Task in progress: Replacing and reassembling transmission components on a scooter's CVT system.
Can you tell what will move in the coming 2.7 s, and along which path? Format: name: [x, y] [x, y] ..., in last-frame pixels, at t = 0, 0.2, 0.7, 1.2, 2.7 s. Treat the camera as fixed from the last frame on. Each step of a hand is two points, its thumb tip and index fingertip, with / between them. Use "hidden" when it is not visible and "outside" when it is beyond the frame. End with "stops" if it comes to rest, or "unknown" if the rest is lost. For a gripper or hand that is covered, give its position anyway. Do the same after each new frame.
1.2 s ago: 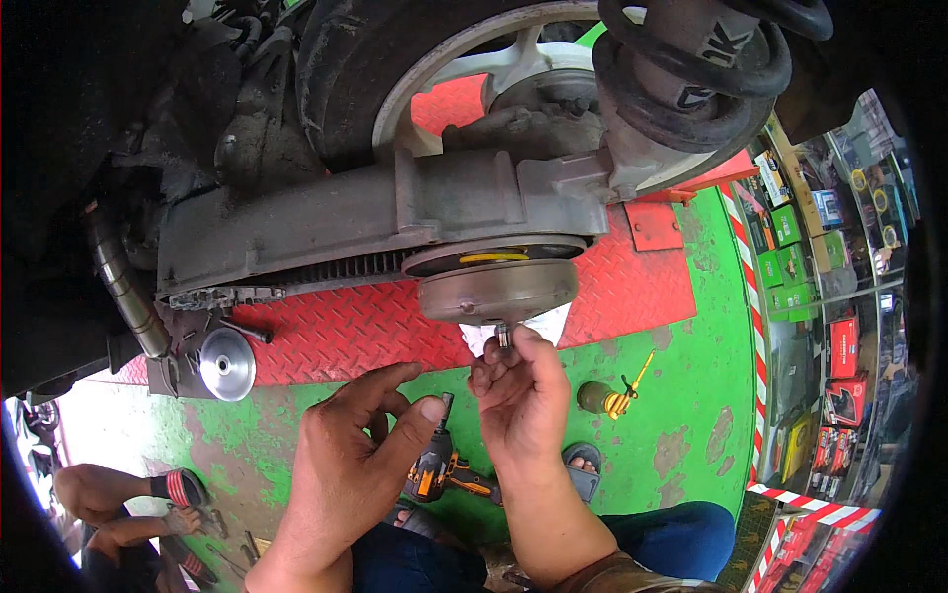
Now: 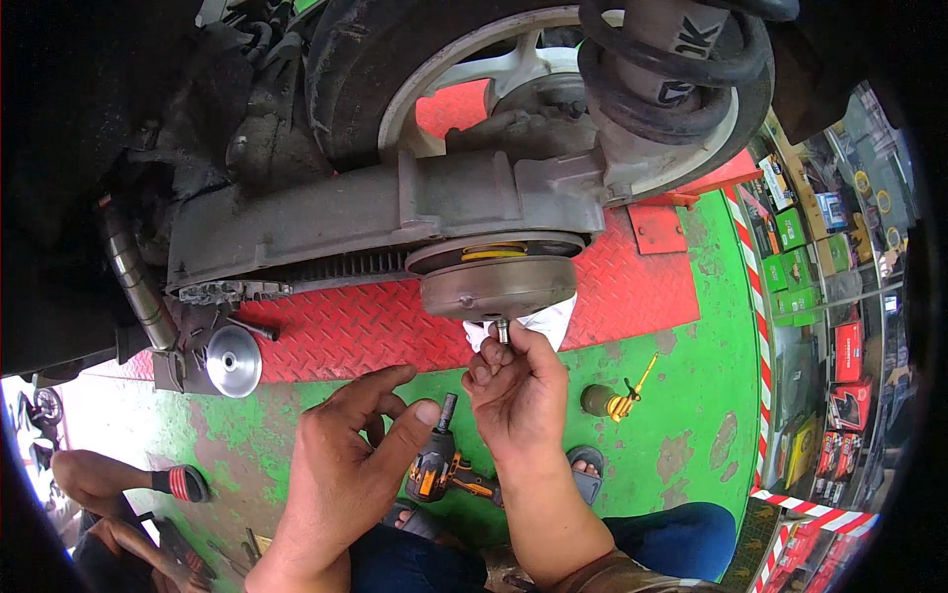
left hand: [432, 411]/[405, 376] [434, 415]/[407, 380] [439, 430]/[409, 394] [447, 425]/[417, 397] [433, 398]/[404, 383]
right hand: [523, 323]/[506, 332] [525, 324]/[505, 324] [514, 320]/[486, 327] [516, 316]/[480, 327] [504, 318]/[477, 326]

